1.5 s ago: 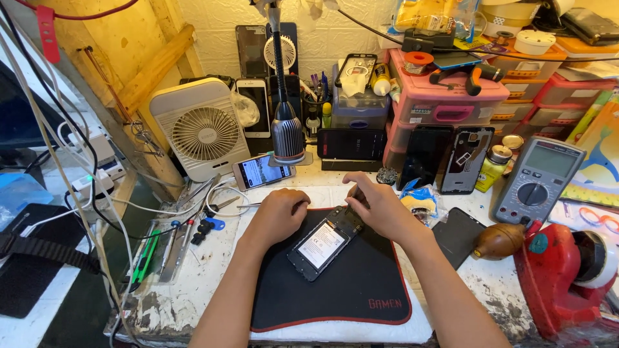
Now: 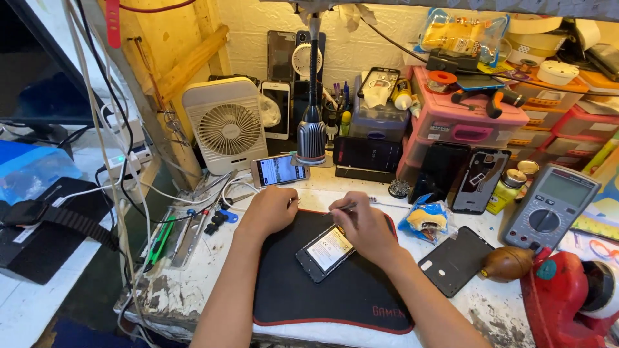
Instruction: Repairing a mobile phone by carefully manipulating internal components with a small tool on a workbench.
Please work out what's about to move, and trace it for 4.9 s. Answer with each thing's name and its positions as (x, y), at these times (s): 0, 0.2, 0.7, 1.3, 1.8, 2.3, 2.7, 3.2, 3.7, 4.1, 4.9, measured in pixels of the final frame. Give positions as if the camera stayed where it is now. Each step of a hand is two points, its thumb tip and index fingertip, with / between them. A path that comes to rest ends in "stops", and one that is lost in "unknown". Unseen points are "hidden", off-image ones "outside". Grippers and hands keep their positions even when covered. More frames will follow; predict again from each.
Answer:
thin metal precision screwdriver: (340, 208) (317, 216) (321, 210) (336, 205) (355, 193) (371, 198) (360, 193) (356, 193) (371, 190) (372, 199) (358, 203)
left hand: (294, 202)/(295, 206) (294, 201)/(295, 206) (304, 213)/(308, 209) (313, 215)/(318, 211) (318, 200)/(322, 198) (329, 200)/(334, 203) (323, 201)/(328, 199) (329, 205)/(332, 201) (323, 196)/(331, 177) (319, 211)/(318, 207) (318, 209)/(319, 205)
right hand: (334, 212)/(342, 203) (314, 221)/(317, 211) (322, 211)/(327, 203) (333, 208)/(341, 201) (352, 195)/(368, 186) (368, 186)/(360, 194) (366, 175)/(365, 187) (368, 176)/(367, 183) (375, 179)/(375, 185) (362, 205)/(367, 187) (354, 203)/(353, 183)

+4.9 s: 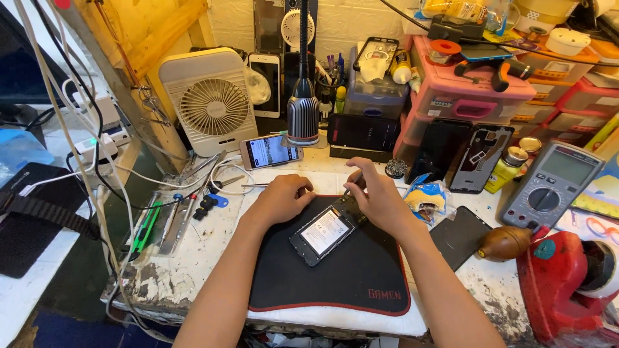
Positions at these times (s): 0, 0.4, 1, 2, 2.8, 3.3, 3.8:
left hand: (312, 193)/(313, 189) (312, 195)/(312, 190) (315, 197)/(314, 193) (322, 203)/(330, 194) (325, 208)/(331, 201) stops
right hand: (349, 187)/(349, 165) (338, 180)/(347, 165) (346, 185)/(349, 164) (338, 187)/(338, 162) (346, 187)/(338, 166) (334, 183)/(342, 164) (340, 182)/(344, 164)

